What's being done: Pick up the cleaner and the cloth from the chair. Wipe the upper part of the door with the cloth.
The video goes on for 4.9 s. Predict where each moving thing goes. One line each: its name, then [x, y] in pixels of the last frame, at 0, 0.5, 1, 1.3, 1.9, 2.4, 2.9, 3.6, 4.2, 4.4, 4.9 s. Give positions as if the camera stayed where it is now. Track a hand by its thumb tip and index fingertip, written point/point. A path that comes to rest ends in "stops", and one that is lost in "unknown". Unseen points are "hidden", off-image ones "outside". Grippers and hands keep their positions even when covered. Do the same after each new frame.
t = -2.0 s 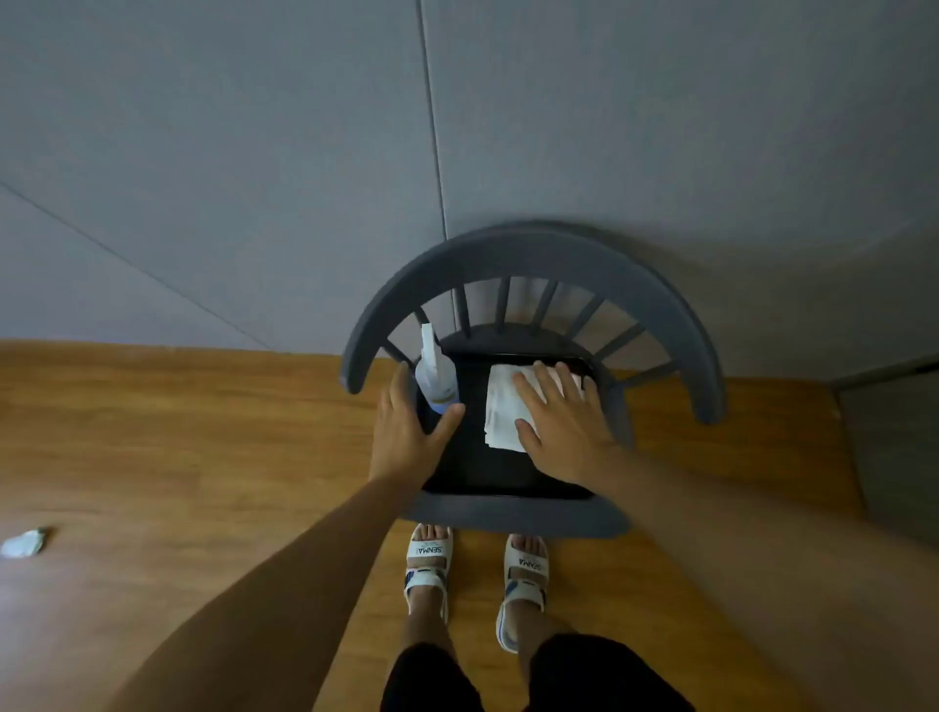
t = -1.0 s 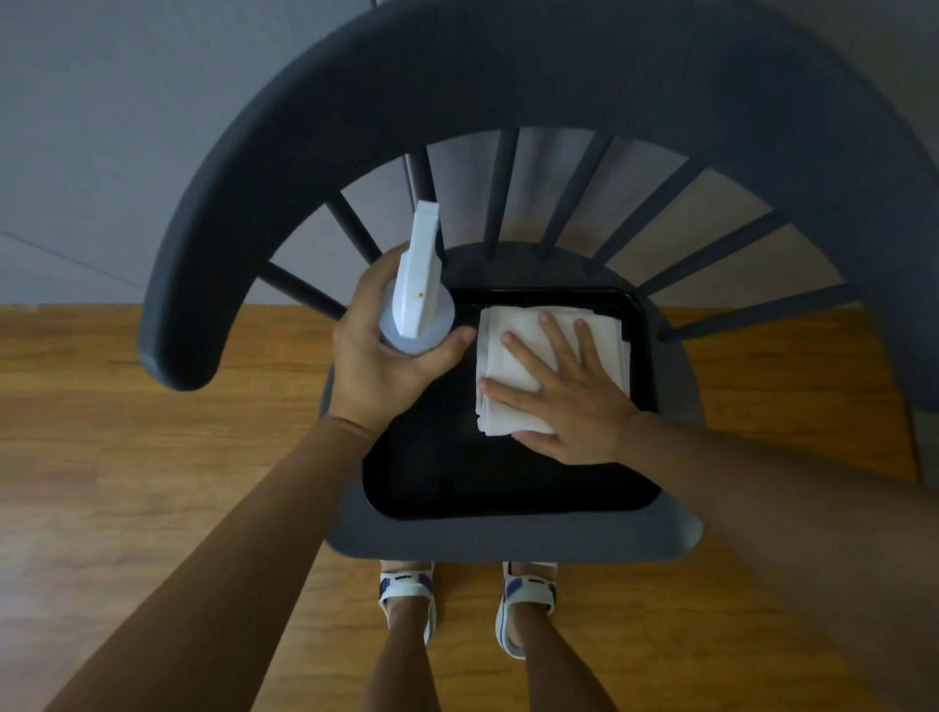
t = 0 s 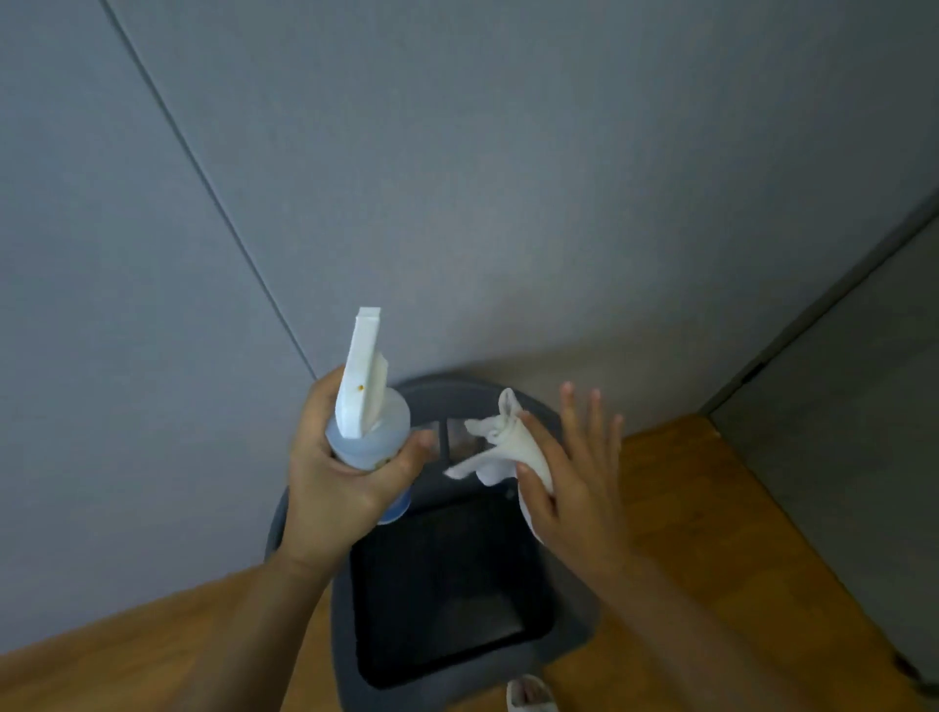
white cloth: [508, 452] outside hidden hidden hidden hidden hidden hidden hidden hidden hidden
left hand: [423, 436]/[375, 379] outside unknown
right hand: [524, 455]/[528, 405] outside unknown

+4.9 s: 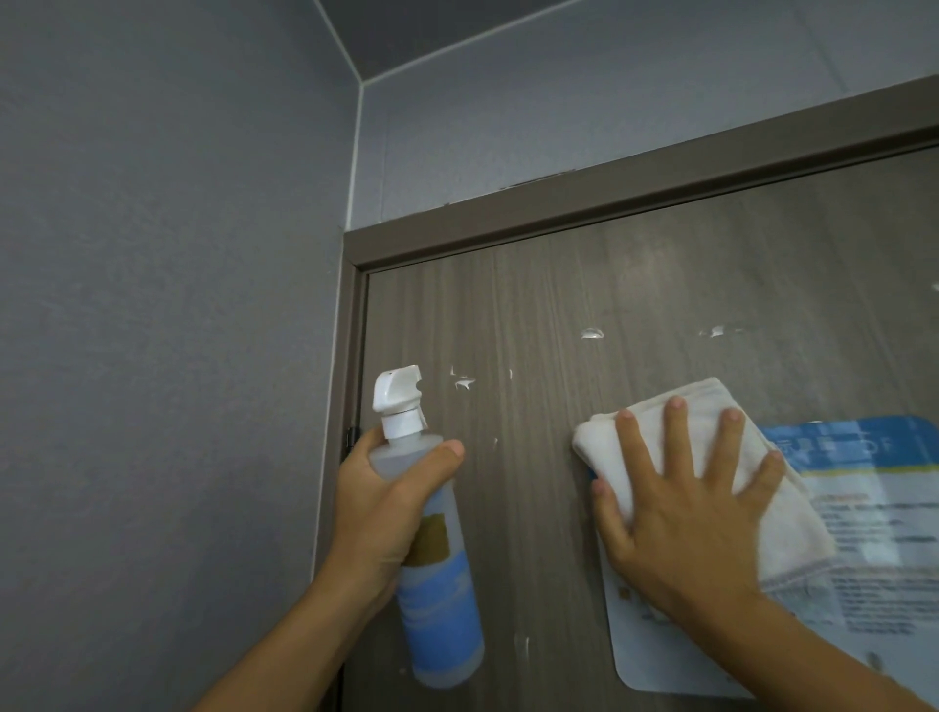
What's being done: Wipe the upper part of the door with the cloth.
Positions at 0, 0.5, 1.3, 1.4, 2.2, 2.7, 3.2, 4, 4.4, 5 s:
spray bottle with blue label: [427, 534] [391, 533] [362, 501] [360, 503] [332, 523] [332, 516] [326, 507] [314, 501] stops
white cloth: [703, 489] [703, 490] [527, 381] [534, 408] [525, 425] [496, 325] [485, 368] [465, 403] [438, 319] [461, 326]
left hand: [453, 452]/[435, 440] [436, 446]/[415, 435] [400, 415]/[385, 407] [399, 417]/[387, 410] [368, 437]/[357, 435] [380, 433]/[360, 432] [356, 422]/[351, 416] [350, 415]/[341, 412] [360, 421]/[350, 410] [370, 433]/[341, 413]
right hand: [607, 484]/[638, 420] [612, 490]/[640, 428] [454, 403]/[459, 359] [465, 443]/[464, 398] [478, 474]/[452, 428] [431, 339]/[430, 296] [423, 387]/[416, 353] [404, 426]/[393, 389] [374, 328]/[376, 291] [401, 339]/[397, 296]

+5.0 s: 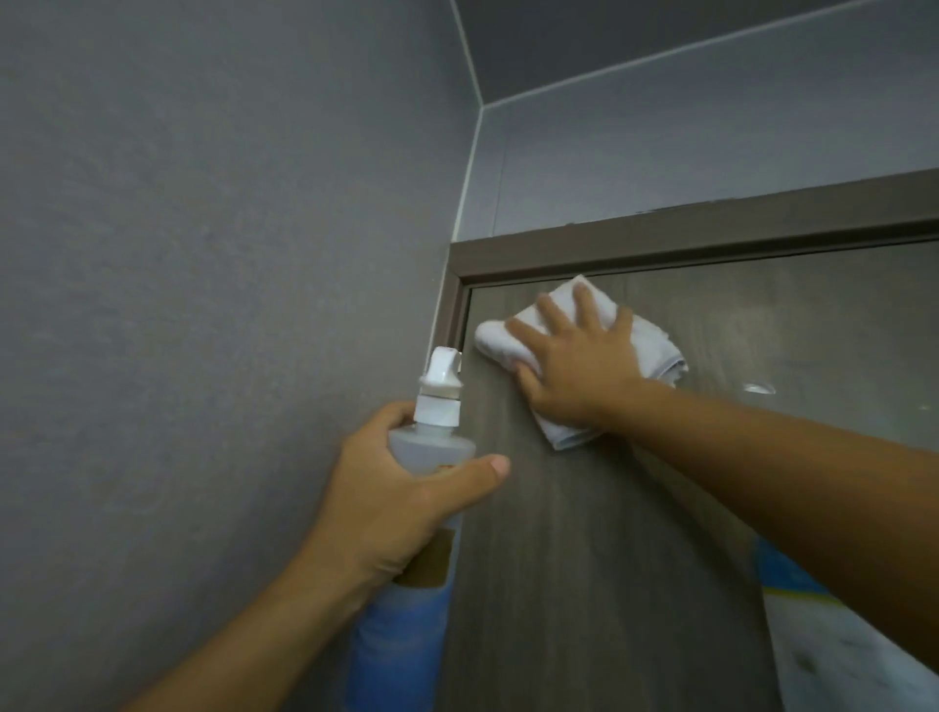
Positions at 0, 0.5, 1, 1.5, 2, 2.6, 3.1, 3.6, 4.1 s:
spray bottle with blue label: [418, 546] [413, 553] [420, 541] [414, 549] [415, 544] [409, 536] [400, 525] [552, 569] [819, 635]
white cloth: [581, 357] [586, 470] [604, 349] [598, 476] [597, 349] [580, 391] [581, 389] [828, 271] outside
left hand: [498, 466]/[458, 435] [488, 458]/[456, 433] [492, 450]/[459, 434] [490, 452]/[455, 435] [512, 442]/[465, 430] [506, 433]/[455, 417] [481, 413]/[447, 402] [639, 463]/[581, 434] [906, 509]/[845, 487]
right hand: [510, 361]/[508, 314] [510, 509]/[487, 452] [530, 339]/[536, 299] [538, 506]/[514, 448] [515, 352]/[519, 289] [511, 425]/[481, 367] [528, 434]/[493, 367] [744, 314]/[711, 208] outside

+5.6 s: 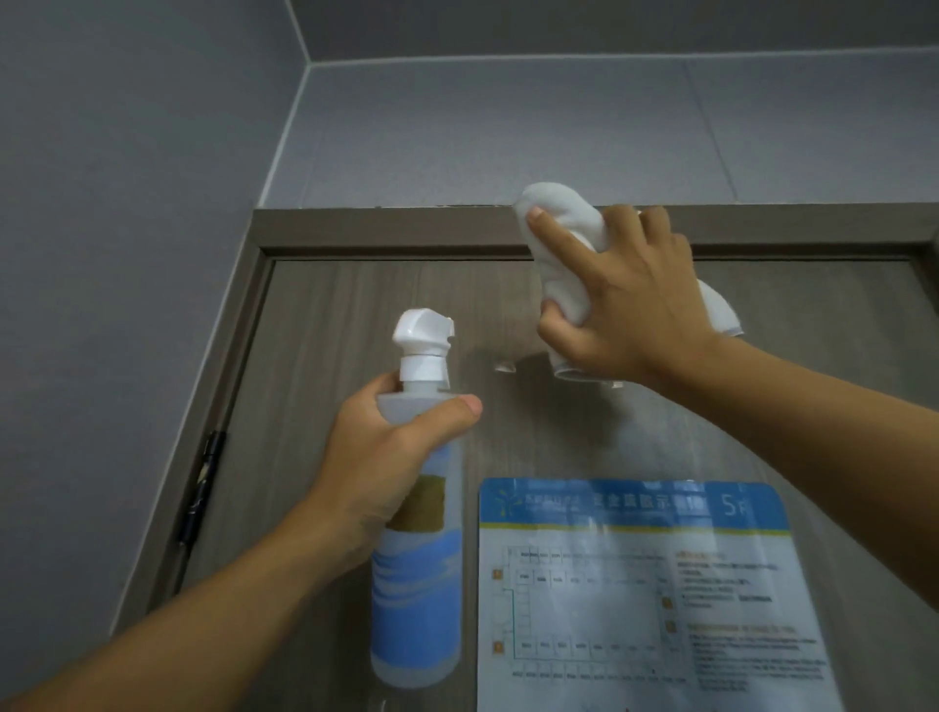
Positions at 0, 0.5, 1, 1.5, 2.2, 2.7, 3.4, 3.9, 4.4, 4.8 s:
spray bottle with blue label: [420, 502] [293, 487] [280, 467] [260, 453] [258, 512] [262, 508] [284, 508] [299, 524] [292, 523] [305, 506]
white cloth: [609, 286] [519, 398] [530, 355] [527, 334] [515, 334] [539, 323] [539, 366] [493, 403] [471, 401] [509, 349]
left hand: [481, 404]/[452, 402] [373, 412]/[368, 397] [347, 386]/[330, 386] [317, 364]/[310, 372] [338, 422]/[338, 427] [349, 425]/[344, 421] [366, 420]/[352, 421] [378, 438]/[366, 440] [371, 432]/[362, 432] [376, 418]/[365, 427]
right hand: [548, 302]/[548, 211] [462, 442]/[438, 376] [464, 368]/[462, 312] [456, 332]/[464, 280] [450, 333]/[459, 285] [481, 324]/[484, 275] [476, 367]/[478, 312] [457, 434]/[417, 389] [420, 435]/[390, 379] [440, 350]/[451, 301]

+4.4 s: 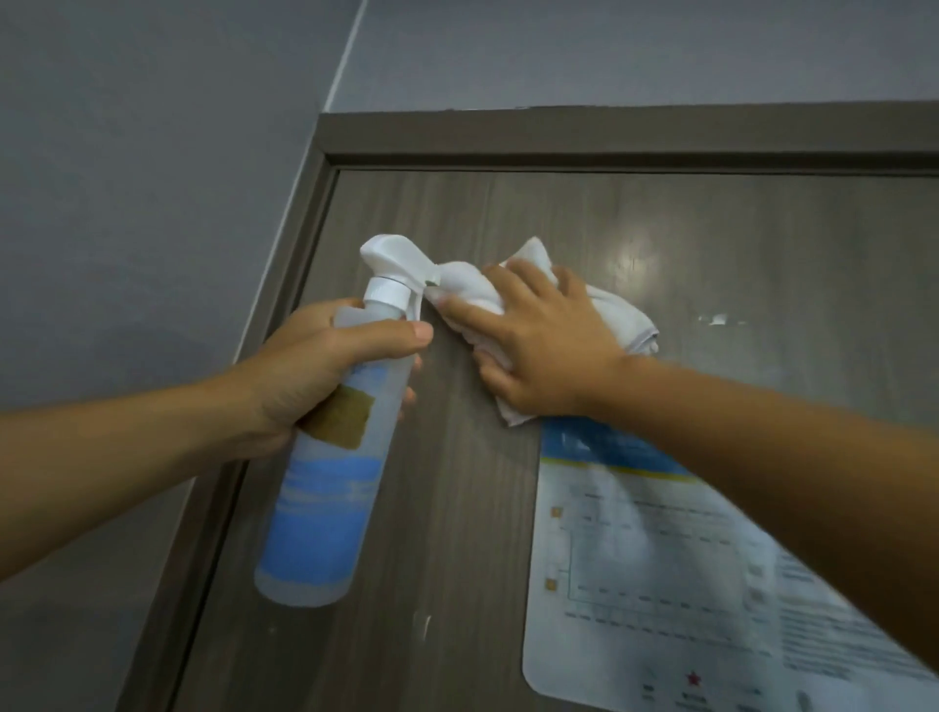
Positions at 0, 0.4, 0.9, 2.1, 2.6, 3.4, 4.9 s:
spray bottle with blue label: [345, 426] [359, 410] [390, 429] [624, 456] [695, 456] [676, 460] [599, 400]
white cloth: [540, 326] [588, 273] [624, 264] outside outside [918, 277] [810, 260]
left hand: [431, 336]/[421, 343] [438, 322]/[424, 336] [478, 337]/[458, 344] [728, 368]/[677, 369] [807, 368]/[745, 374] [787, 362]/[719, 371] [722, 327]/[656, 322]
right hand: [482, 358]/[453, 297] [509, 269]/[524, 215] [550, 259]/[559, 197] [891, 216]/[891, 111] [892, 261]/[888, 157] [809, 275]/[807, 184] [735, 240]/[732, 202]

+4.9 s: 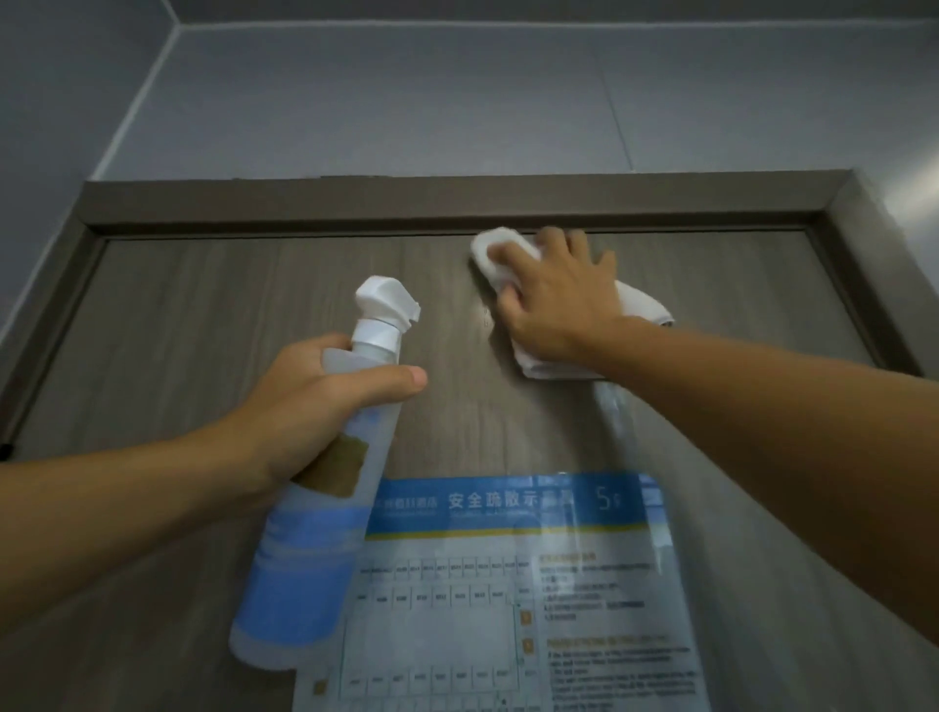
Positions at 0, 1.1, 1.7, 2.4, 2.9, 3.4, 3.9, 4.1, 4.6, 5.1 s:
spray bottle with blue label: [332, 473] [334, 466] [303, 496] [345, 508] [602, 505] [715, 493] [753, 518] [775, 550] [851, 628] [867, 652]
white cloth: [565, 307] [529, 315] [519, 297] [564, 289] [742, 249] [861, 287] [865, 305] [919, 306] outside outside
left hand: [435, 385]/[403, 382] [423, 372]/[395, 381] [401, 391]/[366, 403] [436, 417]/[400, 408] [686, 418]/[626, 426] [779, 398]/[748, 410] [827, 413]/[786, 420] [847, 437]/[805, 444] [925, 495]/[871, 504] [892, 510]/[854, 534]
right hand: [501, 293]/[499, 259] [461, 316]/[452, 266] [450, 279]/[465, 232] [499, 288]/[503, 236] [687, 258]/[665, 191] [805, 284]/[784, 220] [800, 307]/[782, 243] [840, 303]/[822, 236] [927, 277]/[906, 202] [882, 287]/[862, 218]

